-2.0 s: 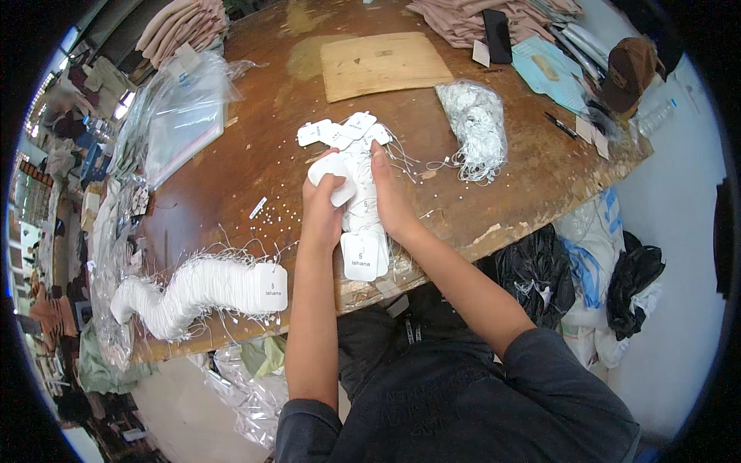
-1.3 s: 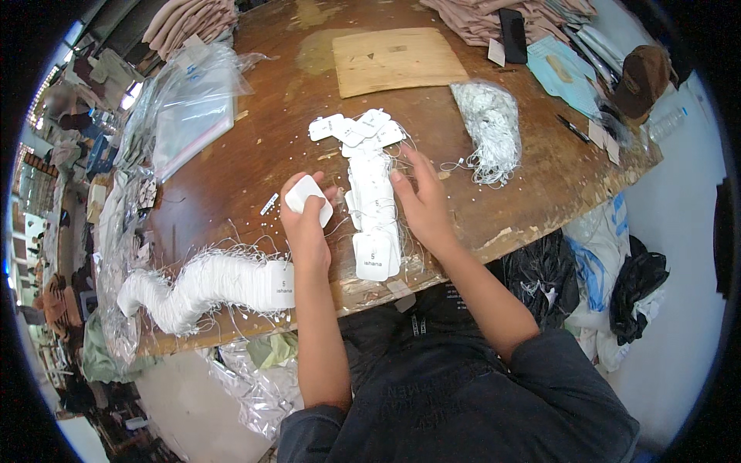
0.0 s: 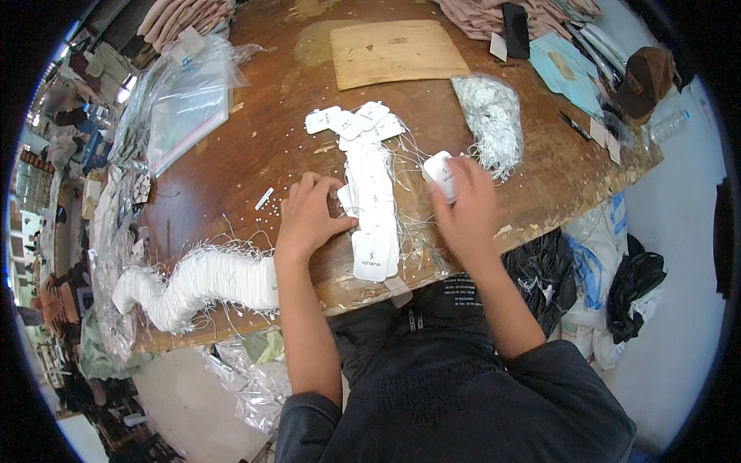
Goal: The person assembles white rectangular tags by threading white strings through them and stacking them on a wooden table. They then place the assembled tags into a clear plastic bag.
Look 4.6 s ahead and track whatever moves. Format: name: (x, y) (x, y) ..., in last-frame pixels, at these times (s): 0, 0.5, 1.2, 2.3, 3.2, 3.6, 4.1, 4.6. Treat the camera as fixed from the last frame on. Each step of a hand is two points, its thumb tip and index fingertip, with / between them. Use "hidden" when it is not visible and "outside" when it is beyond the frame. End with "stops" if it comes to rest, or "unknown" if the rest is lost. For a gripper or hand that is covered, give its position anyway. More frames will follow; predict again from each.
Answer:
white tag with string: (346, 199) (333, 193) (253, 212) (376, 250) (371, 258) stops
small bunch of white tags: hidden (333, 207) (333, 207) (333, 207) (327, 190) (331, 187) (327, 189) (320, 187)
left hand: (350, 224)/(336, 188) (330, 204)/(320, 186) (237, 211)/(235, 193) (371, 263)/(350, 233) (342, 204)/(313, 184) (340, 205)/(318, 171) (333, 211)/(323, 177) (329, 208)/(303, 169)
right hand: (428, 193)/(438, 168) (370, 260)/(360, 228) (366, 261)/(362, 229) (391, 270)/(395, 247) (360, 234)/(360, 198) stops

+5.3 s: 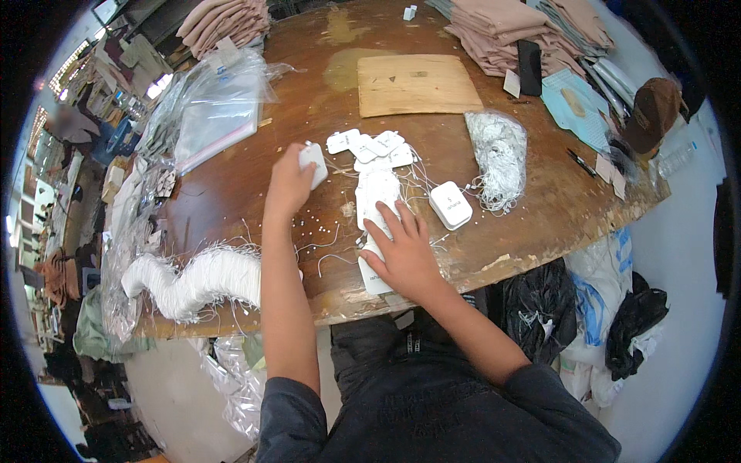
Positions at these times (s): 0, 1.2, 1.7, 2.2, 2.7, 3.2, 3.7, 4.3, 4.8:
overlapping row of strung white tags: (377, 197) (379, 218) (378, 217) (380, 214) (380, 205) (379, 198) (382, 199) (377, 181) (377, 181)
small bunch of white tags: (313, 164) (379, 269) (385, 268) hidden hidden hidden hidden hidden hidden
left hand: (312, 164)/(305, 152) (379, 263)/(350, 234) (360, 258)/(359, 231) (346, 233)/(351, 211) (350, 203)/(356, 186) (356, 197)/(364, 183) (356, 189)/(367, 176) (334, 159)/(349, 149) (324, 165)/(333, 151)
right hand: (367, 253)/(371, 222) (400, 248)/(405, 217) (406, 238)/(405, 206) (401, 237)/(409, 206) (384, 219)/(404, 191) (384, 205)/(398, 179) (393, 194)/(396, 176) (393, 156)/(385, 146) (398, 160)/(390, 154)

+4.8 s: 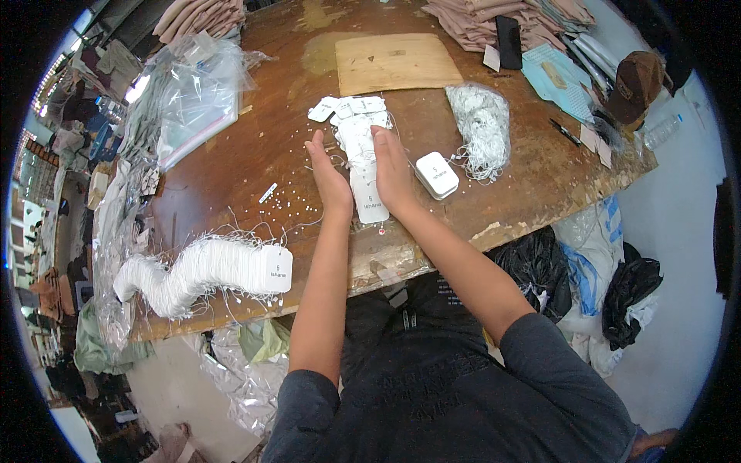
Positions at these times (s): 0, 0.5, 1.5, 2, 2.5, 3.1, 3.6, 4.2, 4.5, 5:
stack of white tags: (437, 175) (435, 174) (432, 179) (433, 182) (409, 234) (398, 229) (403, 232) (410, 254) (387, 245) (354, 234)
white string: hidden hidden hidden (444, 155) (444, 155) (430, 166) (437, 192) (430, 205) (457, 205) (386, 215)
left hand: (307, 145)/(315, 132) (341, 201)/(342, 187) (398, 215)/(398, 202) (414, 197)/(403, 180) (421, 231)/(406, 183) (416, 221)/(410, 191) (422, 232)/(418, 200) (424, 261)/(434, 229) (399, 247)/(399, 214) (371, 235)/(357, 208)
right hand: (381, 135)/(373, 131) (435, 176)/(449, 154) (434, 200)/(435, 171) (431, 208)/(437, 173) (414, 257)/(393, 199) (441, 187)/(436, 177) (444, 198)/(434, 191) (448, 196)/(434, 192) (494, 161)/(492, 151) (390, 218)/(391, 218)

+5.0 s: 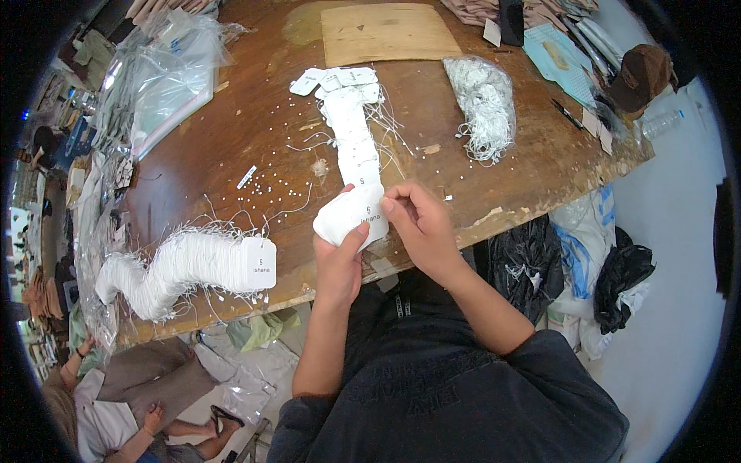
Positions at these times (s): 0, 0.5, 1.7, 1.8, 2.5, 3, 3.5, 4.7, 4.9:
stack of white tags: (344, 220) (341, 221) (342, 231) (343, 236) (332, 233) (323, 228) (341, 225) (355, 230) (375, 237)
white string: (381, 201) (374, 192) (368, 189) (368, 189) (411, 156) (392, 161) (398, 174) hidden hidden
white tag: (369, 215) (366, 212) (361, 212) (359, 216) (363, 223) (365, 193) stops
white string: hidden hidden hidden hidden hidden hidden hidden (471, 144) (422, 181)
left hand: (364, 222)/(347, 190) (364, 224)/(343, 194) (370, 228)/(347, 202) (370, 231)/(347, 205) (360, 235)/(334, 207) (348, 223)/(331, 203) (367, 223)/(353, 201) (382, 229)/(365, 205) (399, 237)/(389, 208)
right hand: (385, 203)/(386, 203) (381, 193)/(382, 191) (373, 195)/(377, 196) (371, 198)/(374, 199) (447, 141)/(445, 138) (379, 197)/(379, 180) (457, 157)/(458, 144) (472, 146)/(473, 136) (432, 187)/(428, 177)

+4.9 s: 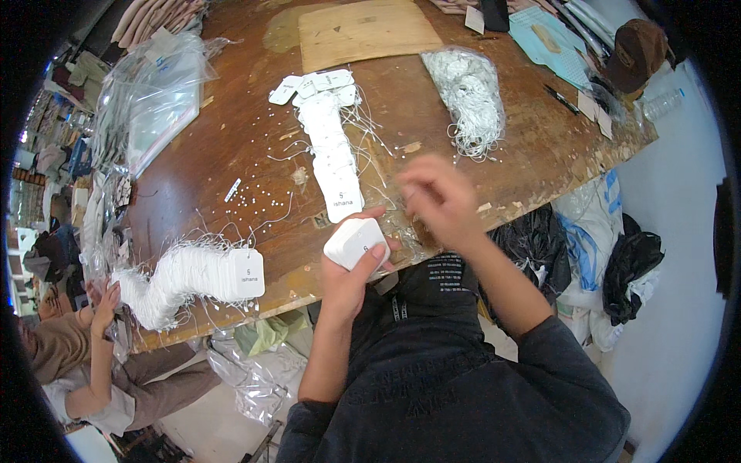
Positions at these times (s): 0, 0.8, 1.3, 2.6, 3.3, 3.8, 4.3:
stack of white tags: (355, 243) (367, 207) (389, 240) (325, 241) (320, 245) (327, 251) (340, 250)
white string: (401, 183) (405, 163) (401, 206) (354, 221) (345, 214) (348, 213) (386, 185)
white tag: hidden hidden hidden (352, 234) (337, 232) (342, 235) (355, 237)
left hand: (379, 242)/(369, 213) (382, 202)/(361, 172) (410, 251)/(407, 221) (349, 237)/(331, 211) (346, 239)/(331, 222) (348, 241)/(333, 223) (362, 241)/(347, 223)
right hand: (412, 188)/(406, 178) (415, 175)/(406, 162) (414, 207)/(407, 198) (358, 220)/(357, 214) (351, 218)/(355, 216) (353, 217)/(354, 218) (402, 158)/(405, 162)

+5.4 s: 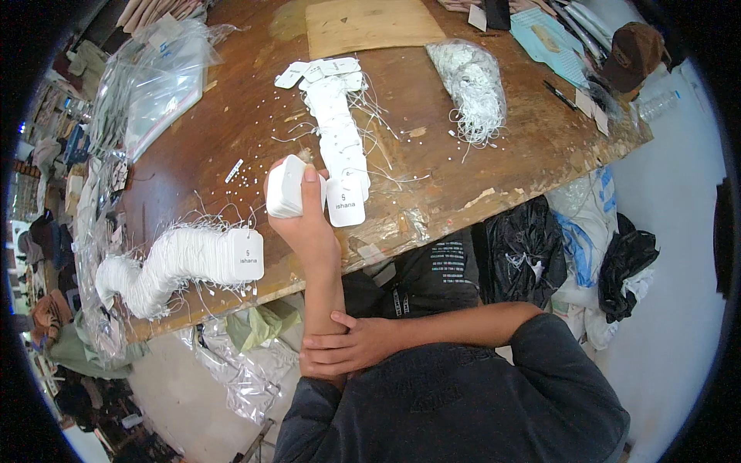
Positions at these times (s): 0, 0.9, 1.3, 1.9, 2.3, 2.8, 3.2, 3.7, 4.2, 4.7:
stack of white tags: (291, 189) (289, 211) (304, 226) (369, 237) (354, 238) (338, 225) (322, 229) (325, 236) (331, 240) (342, 247)
white string: hidden hidden hidden (371, 203) (367, 207) (397, 197) (354, 206) (357, 206) (362, 201) (359, 207)
left hand: (308, 170)/(290, 160) (303, 194)/(284, 180) (323, 212)/(304, 195) (388, 234)/(384, 207) (365, 229)/(367, 204) (344, 220)/(346, 198) (352, 225)/(331, 197) (353, 226)/(334, 206) (360, 230)/(340, 211) (358, 235)/(345, 218)
right hand: (336, 365)/(312, 367) (414, 214)/(406, 198) (459, 137)/(457, 131) (394, 211)/(379, 196) (396, 224)/(389, 204) (414, 189)/(420, 195) (361, 208)/(360, 201) (360, 207)/(364, 205) (365, 205)/(365, 201) (361, 213)/(362, 209)

